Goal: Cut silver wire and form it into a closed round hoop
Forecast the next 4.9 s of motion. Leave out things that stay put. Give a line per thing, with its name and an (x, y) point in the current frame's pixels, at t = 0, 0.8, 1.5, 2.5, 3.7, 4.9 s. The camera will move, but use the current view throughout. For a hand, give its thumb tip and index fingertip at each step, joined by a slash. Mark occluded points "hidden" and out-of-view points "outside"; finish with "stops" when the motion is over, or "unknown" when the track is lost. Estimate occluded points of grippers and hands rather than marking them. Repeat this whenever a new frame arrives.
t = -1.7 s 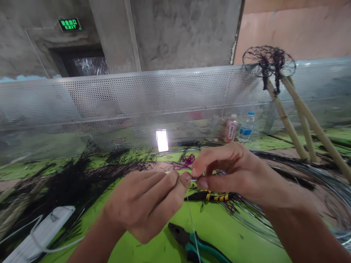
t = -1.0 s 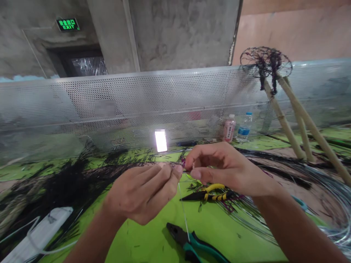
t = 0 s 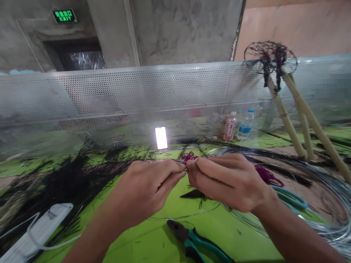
silver wire hoop: (181, 191) (179, 205) (154, 171) (183, 223) (206, 215) (220, 246)
green-handled combination pliers: (193, 242) (193, 242) (193, 242) (187, 167) (186, 174) (194, 185)
left hand: (186, 173)/(182, 172) (177, 168)/(177, 176) (132, 138)/(133, 138) (165, 167)/(169, 197) (178, 179)/(181, 209) (195, 200)/(199, 236)
right hand: (194, 169)/(194, 180) (187, 165)/(189, 172) (201, 194)/(216, 206) (190, 170)/(182, 149) (191, 174)/(180, 156) (189, 162)/(182, 154)

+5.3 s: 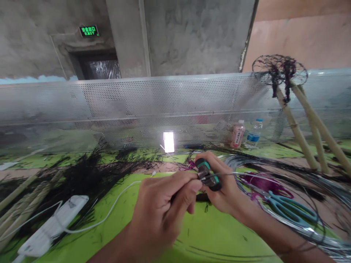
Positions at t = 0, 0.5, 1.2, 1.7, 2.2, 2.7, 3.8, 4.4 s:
silver wire hoop: (236, 213) (233, 215) (233, 213) (232, 217) (185, 192) (186, 174) (186, 192) (185, 189)
green-handled combination pliers: (207, 174) (208, 174) (205, 169) (207, 170) (219, 154) (217, 219) (222, 219) (222, 219)
left hand: (196, 183)/(193, 210) (202, 182)/(204, 210) (198, 180)/(201, 204) (198, 178)/(200, 203) (168, 154)/(169, 166) (164, 161)/(168, 158) (176, 178)/(192, 168) (179, 181)/(187, 184)
right hand: (202, 178)/(195, 165) (201, 178)/(196, 165) (200, 172)/(195, 160) (199, 172)/(197, 163) (211, 161)/(214, 163) (219, 223)/(220, 218) (190, 173)/(194, 184) (189, 178)/(190, 187)

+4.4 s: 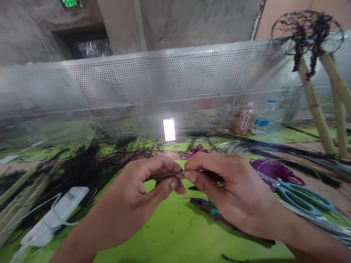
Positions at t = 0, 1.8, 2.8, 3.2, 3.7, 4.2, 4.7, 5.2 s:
silver wire hoop: (184, 186) (189, 199) (188, 196) (188, 197) (186, 195) (191, 204) (188, 203) (186, 211)
left hand: (177, 176)/(186, 180) (174, 174)/(193, 167) (177, 180)/(185, 169) (181, 172)/(184, 170) (184, 172)/(181, 184) (180, 175)/(187, 170) (172, 176)/(180, 175) (182, 177)/(181, 176)
right hand: (189, 173)/(190, 185) (192, 170)/(202, 186) (189, 165)/(197, 186) (186, 170)/(199, 188) (185, 185)/(189, 202) (191, 183)/(205, 198) (188, 173)/(195, 190) (182, 181)/(191, 194)

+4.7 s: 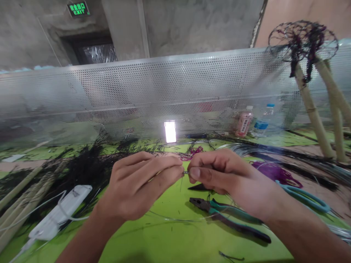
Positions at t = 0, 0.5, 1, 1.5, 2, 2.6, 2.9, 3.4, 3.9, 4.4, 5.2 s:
silver wire hoop: (186, 196) (185, 203) (188, 195) (190, 199) (185, 200) (185, 206) (187, 202) (187, 195) (185, 201) (187, 214) (186, 205)
left hand: (173, 173)/(180, 171) (182, 174)/(181, 173) (179, 180)/(183, 156) (173, 178)/(191, 162) (178, 181)/(192, 163) (184, 178)/(183, 174) (190, 187)/(186, 185) (178, 173)/(176, 154) (178, 173)/(191, 159) (176, 178)/(185, 171) (174, 167)/(175, 149)
right hand: (187, 169)/(193, 185) (182, 177)/(189, 188) (190, 181)/(203, 196) (196, 178)/(192, 181) (202, 176)/(188, 175) (199, 175)/(188, 175) (205, 193)/(190, 181) (195, 173)/(191, 179) (196, 172)/(188, 175) (192, 175)/(190, 185) (192, 174)/(188, 176)

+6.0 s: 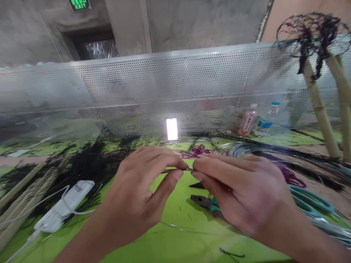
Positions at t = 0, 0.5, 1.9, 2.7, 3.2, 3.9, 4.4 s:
silver wire hoop: (189, 199) (198, 217) (186, 191) (192, 198) (191, 204) (194, 214) (192, 213)
left hand: (180, 170)/(187, 167) (183, 178)/(184, 173) (176, 166)/(181, 179) (174, 170)/(189, 162) (183, 170)/(187, 171) (176, 179)/(182, 174) (181, 167)/(184, 170)
right hand: (200, 174)/(192, 172) (194, 171)/(196, 185) (201, 177)/(189, 181) (200, 170)/(192, 171) (195, 170)/(193, 178) (190, 166)/(197, 182) (194, 169)/(193, 181)

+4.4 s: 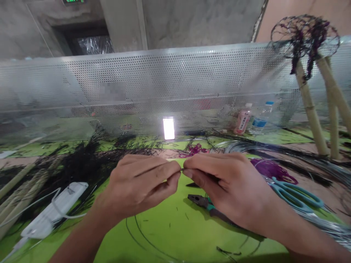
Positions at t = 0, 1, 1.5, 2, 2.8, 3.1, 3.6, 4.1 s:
silver wire hoop: (189, 216) (164, 196) (171, 172) (183, 176) (186, 200) (207, 194) stops
green-handled combination pliers: (222, 213) (222, 213) (240, 215) (209, 184) (257, 117) (199, 162) (194, 164) (193, 166)
left hand: (177, 168)/(180, 171) (164, 159)/(163, 173) (157, 159)/(162, 167) (163, 170)/(171, 165) (147, 149)/(155, 174) (171, 157)/(179, 183) (173, 164)/(184, 188) (178, 166)/(189, 186)
right hand: (191, 170)/(190, 182) (219, 181)/(226, 186) (233, 216)/(235, 225) (204, 198)/(193, 170) (233, 132)/(223, 129) (194, 170)/(187, 150) (195, 171)/(190, 155) (200, 174)/(194, 161)

